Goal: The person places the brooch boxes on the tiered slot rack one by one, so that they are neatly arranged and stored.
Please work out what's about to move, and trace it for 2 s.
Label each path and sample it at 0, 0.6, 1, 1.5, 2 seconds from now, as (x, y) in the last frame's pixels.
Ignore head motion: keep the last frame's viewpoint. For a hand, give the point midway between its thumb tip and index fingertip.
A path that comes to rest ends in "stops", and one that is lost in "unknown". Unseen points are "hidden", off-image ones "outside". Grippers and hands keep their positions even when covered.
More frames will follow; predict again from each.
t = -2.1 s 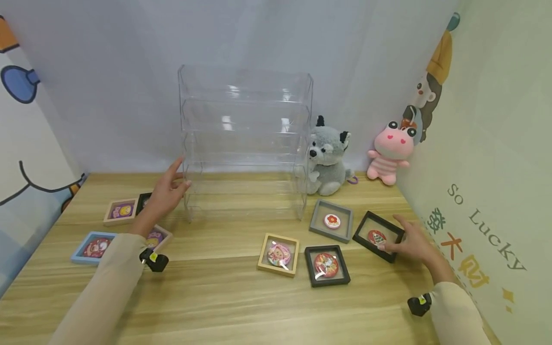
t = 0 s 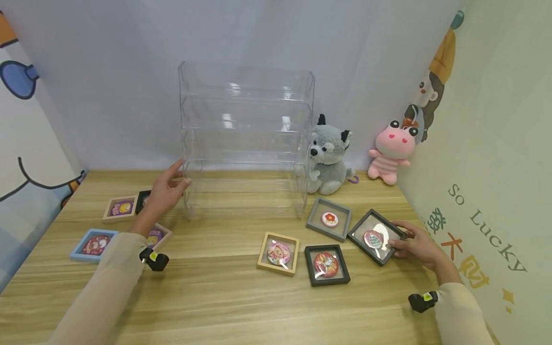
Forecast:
large black brooch box with red and green tree badge: (377, 237) (379, 236) (386, 226) (388, 191) (356, 152)
right hand: (378, 229) (382, 224) (389, 212) (392, 178) (364, 139)

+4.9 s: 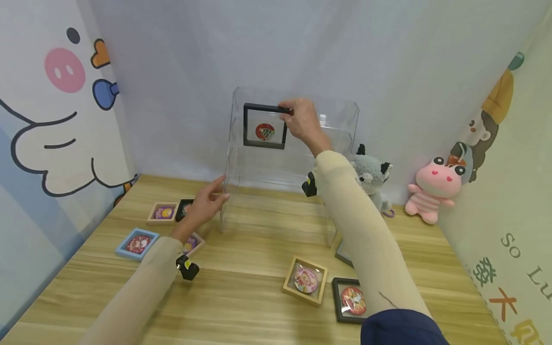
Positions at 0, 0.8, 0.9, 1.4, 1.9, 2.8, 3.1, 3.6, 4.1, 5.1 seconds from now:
gray brooch box with red flower badge: (344, 252) (344, 252) (344, 252) (344, 252) (344, 252) (344, 252) (362, 252) stops
right hand: (276, 114) (301, 116) (309, 119) (347, 164) (362, 213) (367, 242) stops

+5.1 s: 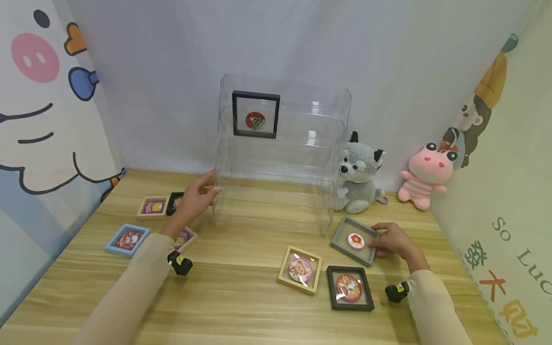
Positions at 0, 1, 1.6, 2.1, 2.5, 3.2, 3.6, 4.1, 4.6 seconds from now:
gray brooch box with red flower badge: (355, 241) (357, 235) (358, 232) (358, 230) (360, 228) (363, 204) (350, 172) (331, 133) (318, 110)
right hand: (362, 233) (363, 228) (364, 222) (364, 220) (367, 215) (369, 191) (356, 160) (339, 123) (325, 99)

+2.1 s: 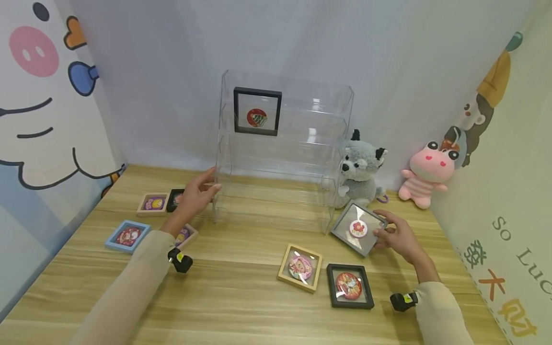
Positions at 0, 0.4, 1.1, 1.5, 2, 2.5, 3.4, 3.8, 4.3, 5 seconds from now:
gray brooch box with red flower badge: (359, 228) (361, 226) (364, 202) (351, 170) (333, 131) (320, 107) (312, 103) (313, 111) (312, 119) (313, 122)
right hand: (365, 218) (368, 214) (370, 189) (358, 158) (341, 121) (327, 96) (320, 90) (321, 97) (322, 108) (326, 109)

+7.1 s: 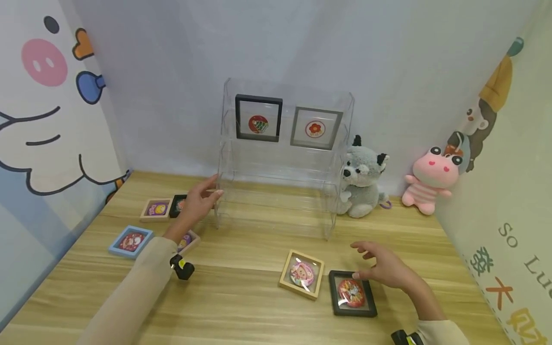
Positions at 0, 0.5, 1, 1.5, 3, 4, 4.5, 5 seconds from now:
small black brooch box with red and orange badge: (352, 293) (352, 293) (353, 293) (354, 294) (355, 266) (352, 237) (340, 199) (322, 156)
right hand: (343, 255) (344, 280) (348, 285) (348, 287) (351, 258) (357, 226) (345, 190) (327, 150)

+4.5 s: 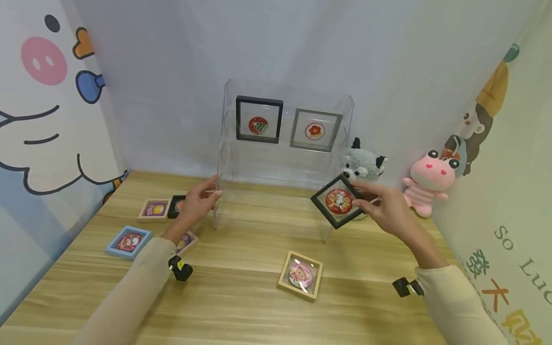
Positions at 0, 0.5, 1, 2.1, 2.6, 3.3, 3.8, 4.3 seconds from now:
small black brooch box with red and orange badge: (339, 201) (322, 158) (310, 147) (310, 162) stops
right hand: (345, 192) (327, 152) (312, 140) (309, 152) (311, 152) (315, 152) (304, 207) (299, 252)

